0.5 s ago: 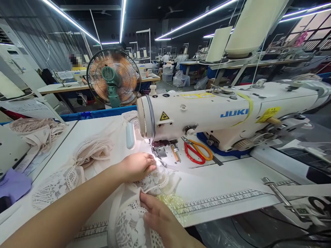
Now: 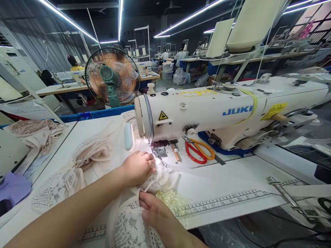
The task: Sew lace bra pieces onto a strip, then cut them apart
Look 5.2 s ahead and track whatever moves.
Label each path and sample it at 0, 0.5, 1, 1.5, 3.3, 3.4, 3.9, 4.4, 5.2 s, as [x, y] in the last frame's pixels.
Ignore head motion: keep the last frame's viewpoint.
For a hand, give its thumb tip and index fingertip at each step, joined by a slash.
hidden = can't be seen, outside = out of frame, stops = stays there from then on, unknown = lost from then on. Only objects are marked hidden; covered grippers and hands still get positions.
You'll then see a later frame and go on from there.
pale pink lace bra piece: [137, 193] [138, 191] [136, 199] [135, 194] [135, 178] [135, 179] [133, 179] [141, 177] [145, 176]
left hand: [154, 169]/[154, 164] [156, 177]/[151, 157] [145, 184]/[158, 175] [156, 190]/[162, 182] [144, 166]/[145, 168] [146, 168]/[144, 171] [140, 154]/[135, 160] [142, 175]/[149, 165] [144, 167]/[151, 155]
right hand: [141, 214]/[128, 193] [150, 191]/[128, 191] [175, 177]/[162, 171] [169, 183]/[165, 186] [168, 180]/[160, 174] [170, 178]/[163, 171] [148, 196]/[146, 192] [165, 180]/[158, 183] [166, 175]/[160, 174]

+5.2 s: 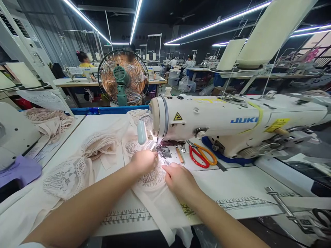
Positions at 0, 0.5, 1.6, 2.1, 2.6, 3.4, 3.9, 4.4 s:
pale pink lace bra piece: [149, 172] [151, 172] [150, 162] [148, 153] [149, 150] [151, 148] [150, 147] [148, 136]
left hand: [149, 164]/[156, 154] [149, 166]/[147, 164] [150, 154]/[148, 143] [150, 141]/[150, 136] [151, 189]/[150, 168] [152, 173]/[150, 156] [150, 164]/[149, 148] [148, 154]/[152, 148]
right hand: [170, 174]/[164, 173] [169, 173]/[163, 171] [172, 173]/[161, 163] [178, 180]/[163, 160] [166, 204]/[159, 188] [169, 196]/[164, 186] [180, 182]/[169, 179] [169, 176]/[165, 174]

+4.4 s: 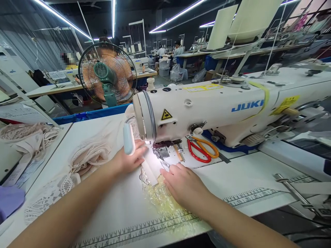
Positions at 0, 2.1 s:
pale pink lace bra piece: [140, 138] [133, 123]
left hand: [144, 159]/[147, 150] [143, 147]/[144, 142]
right hand: [169, 180]/[164, 178] [167, 180]/[160, 173]

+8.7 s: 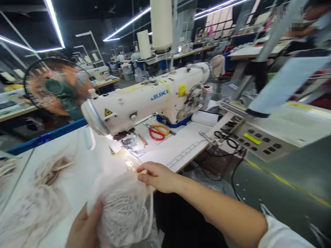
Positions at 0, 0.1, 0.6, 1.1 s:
pale pink lace bra piece: [123, 210] [125, 211] [129, 207] [131, 212]
left hand: [101, 198]/[103, 192] [105, 199]/[110, 192] [123, 192]/[128, 197] [129, 189]/[126, 199]
right hand: [137, 178]/[138, 176] [131, 180]/[139, 186] [137, 189]/[146, 188] [136, 187]/[144, 190]

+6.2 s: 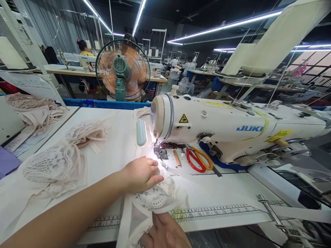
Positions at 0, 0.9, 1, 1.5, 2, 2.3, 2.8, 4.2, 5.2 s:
pale pink lace bra piece: [147, 203] [142, 191] [142, 191] [137, 188] [139, 196] [138, 193] [139, 188] [137, 167] [142, 174]
left hand: [162, 177]/[157, 179] [160, 176]/[153, 164] [159, 177]/[153, 162] [147, 180]/[154, 160] [159, 197]/[160, 187] [151, 181]/[160, 182] [156, 189]/[162, 178] [143, 149]/[149, 148] [141, 166]/[147, 160]
right hand: [168, 230]/[150, 200] [160, 210]/[146, 179] [160, 210]/[146, 180] [156, 225]/[147, 200] [173, 181]/[168, 186] [171, 186]/[166, 191] [170, 187]/[160, 183] [170, 186]/[160, 180] [159, 181]/[155, 182]

